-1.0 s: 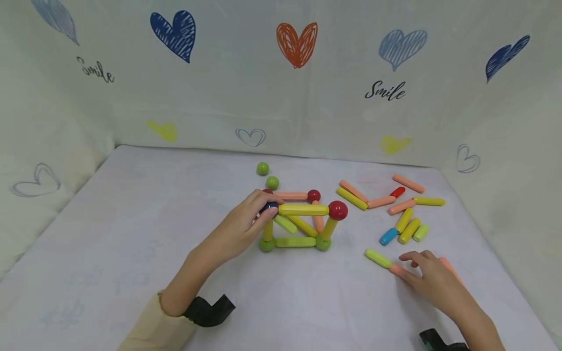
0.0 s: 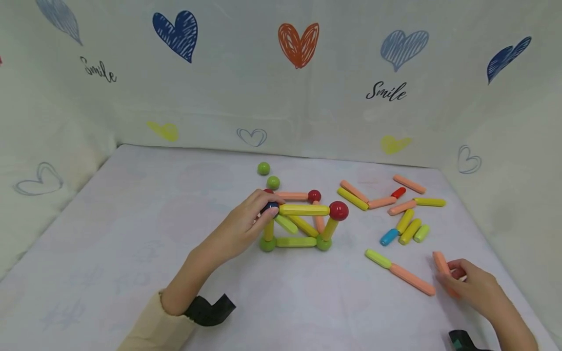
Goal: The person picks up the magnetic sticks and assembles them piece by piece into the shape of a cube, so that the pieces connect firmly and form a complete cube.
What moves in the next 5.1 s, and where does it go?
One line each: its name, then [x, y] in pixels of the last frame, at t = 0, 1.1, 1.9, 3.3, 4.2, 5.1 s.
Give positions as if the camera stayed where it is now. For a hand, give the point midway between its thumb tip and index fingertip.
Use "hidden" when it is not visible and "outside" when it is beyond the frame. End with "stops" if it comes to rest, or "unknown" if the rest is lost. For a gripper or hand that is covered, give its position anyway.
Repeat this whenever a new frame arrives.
long peach magnetic stick: [446, 275] [321, 251] [317, 247] [308, 238] stops
left hand: [277, 210] [280, 211] [282, 215] [280, 218] [281, 221] [268, 245]
right hand: [444, 273] [315, 253] [309, 251] [303, 244] [304, 240] [324, 239]

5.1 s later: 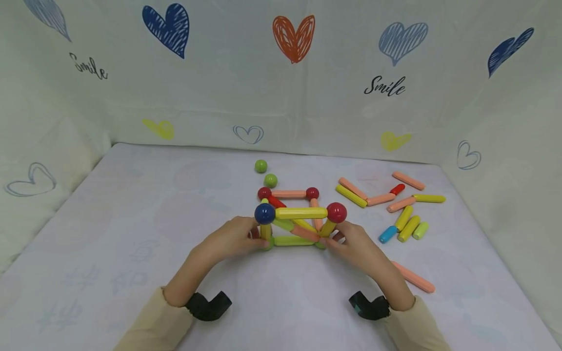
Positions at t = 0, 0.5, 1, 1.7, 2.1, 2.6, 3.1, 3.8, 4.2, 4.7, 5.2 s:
long peach magnetic stick: [305, 234] [292, 238] [279, 240] [277, 233] [278, 217] hidden hidden hidden hidden hidden hidden
lime green magnetic stick: [284, 224] [273, 216] [265, 215] [266, 213] hidden hidden hidden hidden hidden hidden hidden
left hand: [265, 244] [258, 224] [259, 247] [294, 265] [285, 248] [280, 240] [275, 240] [271, 216] [275, 215] stops
right hand: [322, 238] [307, 260] [312, 254] [326, 240] [329, 251] [323, 250] [320, 248] [319, 246] [318, 246] [355, 245] [397, 273]

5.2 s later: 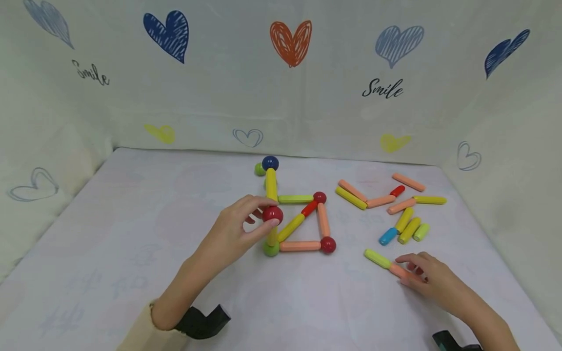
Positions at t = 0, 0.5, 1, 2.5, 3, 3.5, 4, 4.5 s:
long peach magnetic stick: [407, 277] [404, 271] [403, 261] [299, 217] [302, 216] [307, 217] stops
lime green magnetic stick: [378, 258] [378, 257] [375, 285] [375, 285] [375, 285] [375, 285] [373, 281] [365, 244]
right hand: [398, 275] [389, 268] [395, 257] [286, 222] [286, 221] [337, 237] [369, 288] [362, 250]

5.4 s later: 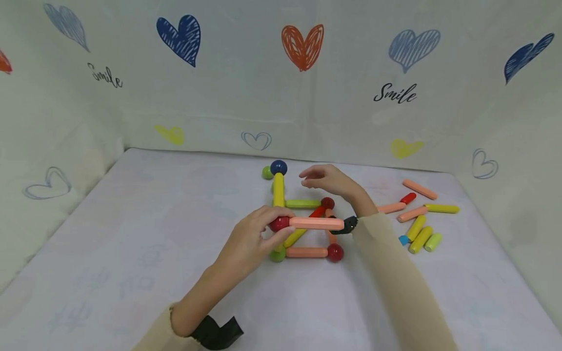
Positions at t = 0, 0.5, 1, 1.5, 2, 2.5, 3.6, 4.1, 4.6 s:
green magnetic ball: hidden hidden hidden [301, 182] [346, 204] [361, 223] [352, 221] stops
right hand: [299, 180] [278, 184] [277, 189] [298, 182] [344, 205] [362, 226] [356, 224] [405, 208] [426, 224]

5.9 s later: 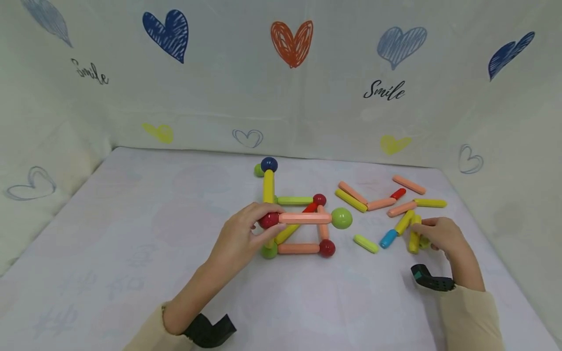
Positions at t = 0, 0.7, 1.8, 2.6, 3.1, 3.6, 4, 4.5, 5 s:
lime green magnetic stick: [366, 244] [366, 244] [366, 244] [366, 244] [366, 244] [366, 244] [366, 244] [365, 242] [371, 206]
yellow magnetic stick: [414, 234] [358, 226] [332, 239] stops
right hand: [419, 228] [360, 224] [334, 236] [336, 236] [337, 236] [357, 224] [361, 242] [366, 248] [371, 213]

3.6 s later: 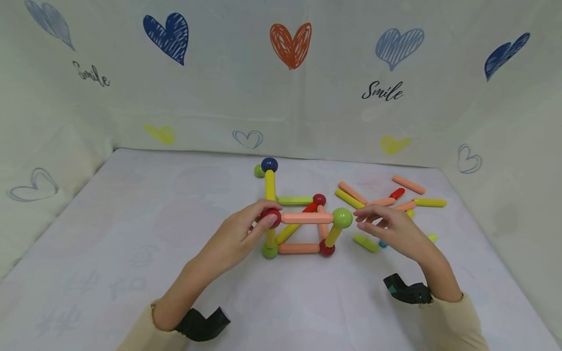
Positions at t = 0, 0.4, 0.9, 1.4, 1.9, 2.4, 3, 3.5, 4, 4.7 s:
lime green magnetic stick: [366, 243] [366, 243] [364, 242] [369, 205] [332, 227] [295, 239] [290, 234] stops
right hand: [356, 223] [361, 241] [365, 247] [370, 212] [333, 238] [294, 248] [290, 240] [307, 251] [366, 224] [357, 202]

